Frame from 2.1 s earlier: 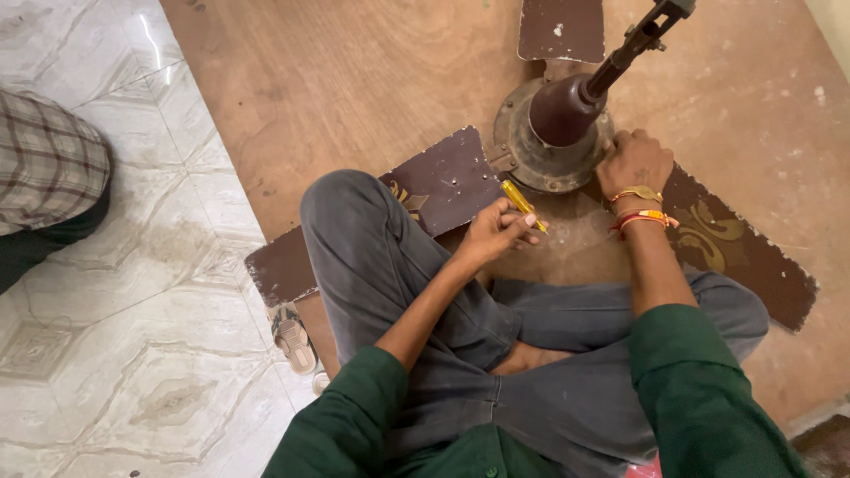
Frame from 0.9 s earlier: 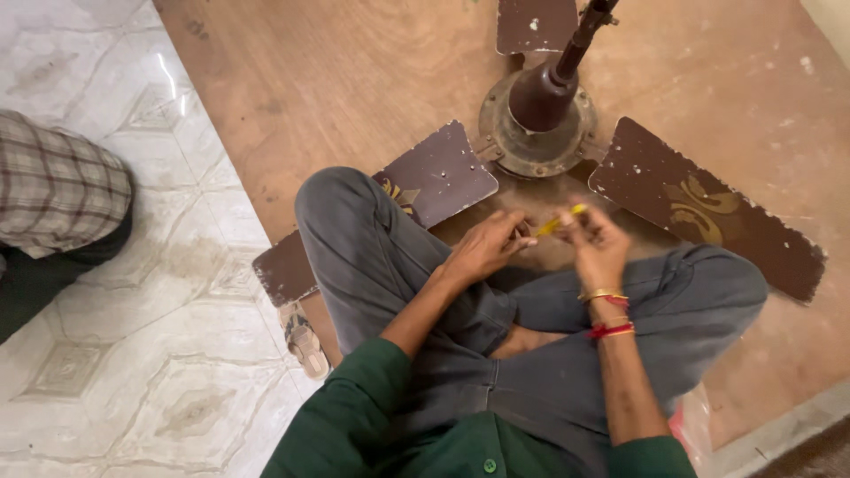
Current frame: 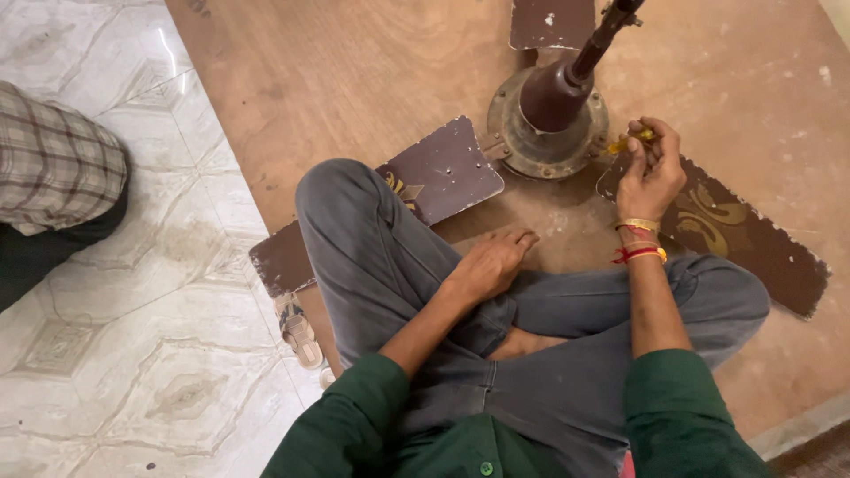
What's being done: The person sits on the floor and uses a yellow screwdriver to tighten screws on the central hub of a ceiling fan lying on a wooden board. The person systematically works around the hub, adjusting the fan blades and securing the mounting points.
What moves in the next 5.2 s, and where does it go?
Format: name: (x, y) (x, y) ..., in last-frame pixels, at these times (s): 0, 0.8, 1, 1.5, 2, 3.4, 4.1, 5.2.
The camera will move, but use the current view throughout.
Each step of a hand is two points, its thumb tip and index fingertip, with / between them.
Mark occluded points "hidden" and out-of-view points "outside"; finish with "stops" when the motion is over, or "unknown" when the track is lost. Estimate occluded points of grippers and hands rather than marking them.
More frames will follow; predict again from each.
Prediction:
yellow screwdriver: (626, 142) (623, 136) (613, 136) (607, 136) (607, 133) (611, 137) stops
left hand: (516, 258)/(534, 236) (493, 232)/(491, 178) stops
right hand: (638, 138)/(646, 120) (634, 132)/(643, 115) (620, 132)/(635, 115) (618, 127)/(621, 102) (603, 124)/(621, 101) (615, 130)/(632, 105) (621, 127)/(624, 105) (613, 125)/(635, 132)

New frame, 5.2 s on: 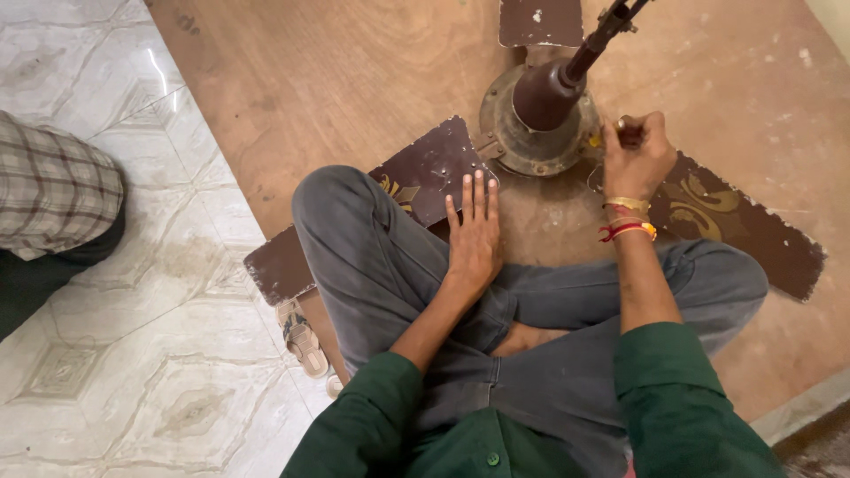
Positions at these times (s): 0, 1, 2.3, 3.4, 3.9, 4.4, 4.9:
yellow screwdriver: (603, 137) (600, 136) (624, 121) (605, 121) (610, 123) (610, 118) (613, 125)
right hand: (605, 119)/(628, 125) (600, 134)/(606, 130) (636, 120)/(647, 89) (618, 111)/(622, 86) (626, 111)/(633, 85) (622, 110)/(625, 93) (609, 114)/(632, 99)

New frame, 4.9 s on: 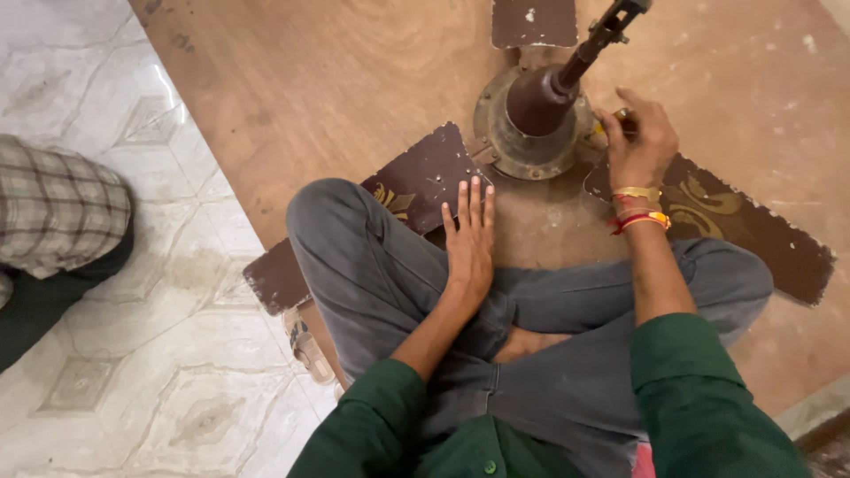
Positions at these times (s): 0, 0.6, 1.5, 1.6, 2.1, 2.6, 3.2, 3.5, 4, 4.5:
yellow screwdriver: (607, 123) (607, 121) (607, 121) (607, 116) (605, 121) (609, 119) (601, 122) (600, 142) (598, 173) (596, 204)
right hand: (602, 112)/(626, 97) (607, 110)/(621, 106) (622, 102)/(634, 78) (625, 106)/(636, 75) (611, 114)/(614, 107) (613, 110)/(624, 106) (618, 117)/(612, 118) (617, 132)/(622, 132) (599, 118)/(617, 113) (602, 207)/(606, 213)

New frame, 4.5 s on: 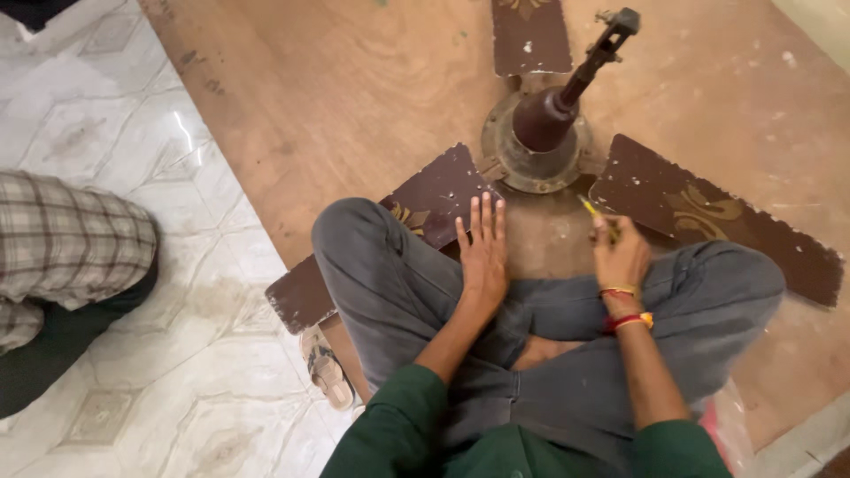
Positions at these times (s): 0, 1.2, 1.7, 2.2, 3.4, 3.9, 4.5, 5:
yellow screwdriver: (596, 215) (640, 226) (540, 244) (510, 261) (626, 107) (584, 216) (486, 108) (566, 234)
left hand: (490, 249)/(496, 200) (435, 242)/(465, 190) (495, 274)/(500, 264) (501, 274)/(500, 276) (491, 241)/(480, 191) (515, 260)/(496, 262) (503, 263)/(501, 265) (500, 248)/(496, 216)
right hand: (603, 218)/(607, 224) (626, 200)/(621, 219) (529, 249)/(531, 252) (514, 266)/(512, 259) (603, 104)/(614, 66) (569, 206)/(599, 179) (481, 118)/(506, 62) (552, 224)/(562, 202)

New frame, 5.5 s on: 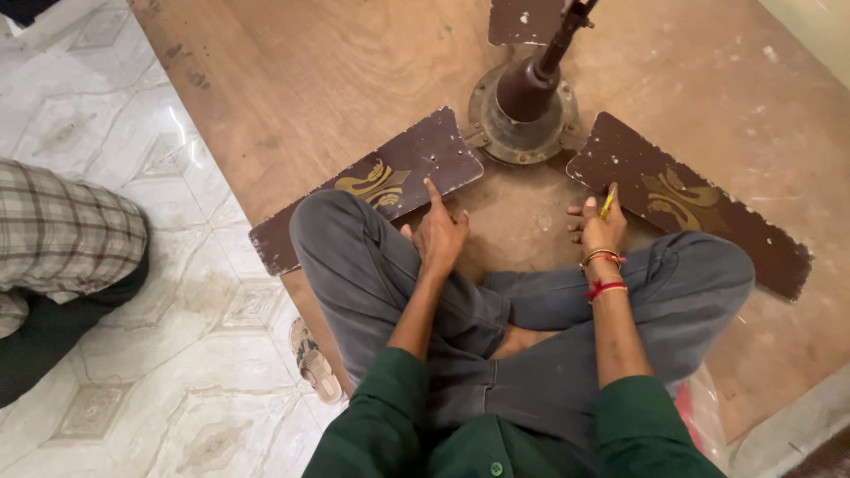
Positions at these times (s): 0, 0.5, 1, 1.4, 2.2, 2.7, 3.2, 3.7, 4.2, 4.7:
yellow screwdriver: (607, 203) (629, 208) (626, 186) (646, 206) (614, 211) (537, 218) (517, 234) (565, 224) (525, 239) (529, 235)
left hand: (465, 214)/(417, 180) (399, 155)/(423, 140) (465, 216)/(459, 184) (475, 165)/(495, 210) (478, 195)/(468, 154) (490, 211)/(485, 155) (486, 225)/(504, 191) (482, 237)/(474, 212) (470, 255)/(469, 254) (487, 234)/(489, 226)
right hand: (589, 199)/(616, 183) (653, 182)/(645, 176) (617, 187)/(620, 175) (612, 194)/(589, 189) (595, 200)/(615, 172) (539, 215)/(554, 163) (526, 228)/(519, 197) (550, 221)/(547, 215) (523, 246)/(528, 233) (521, 237)/(517, 226)

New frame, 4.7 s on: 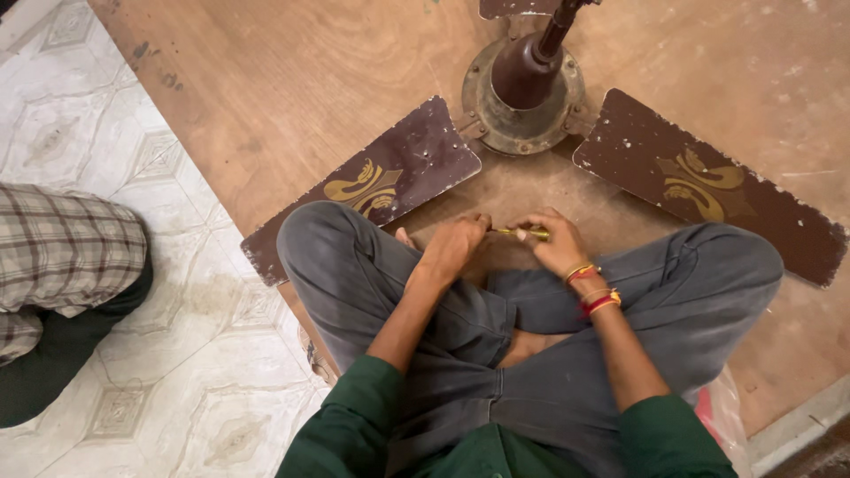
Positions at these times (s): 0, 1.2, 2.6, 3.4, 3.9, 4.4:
yellow screwdriver: (527, 232) (570, 191) (613, 208) (638, 190) (617, 209) (617, 211)
left hand: (482, 233)/(485, 225) (489, 223)/(479, 170) (447, 211)/(448, 166) (458, 224)/(457, 180) (478, 222)/(457, 168) (375, 147)/(443, 144)
right hand: (519, 235)/(515, 223) (584, 182)/(590, 178) (632, 184)/(632, 178) (637, 147)/(603, 156) (644, 173)/(617, 169) (643, 176)/(616, 172)

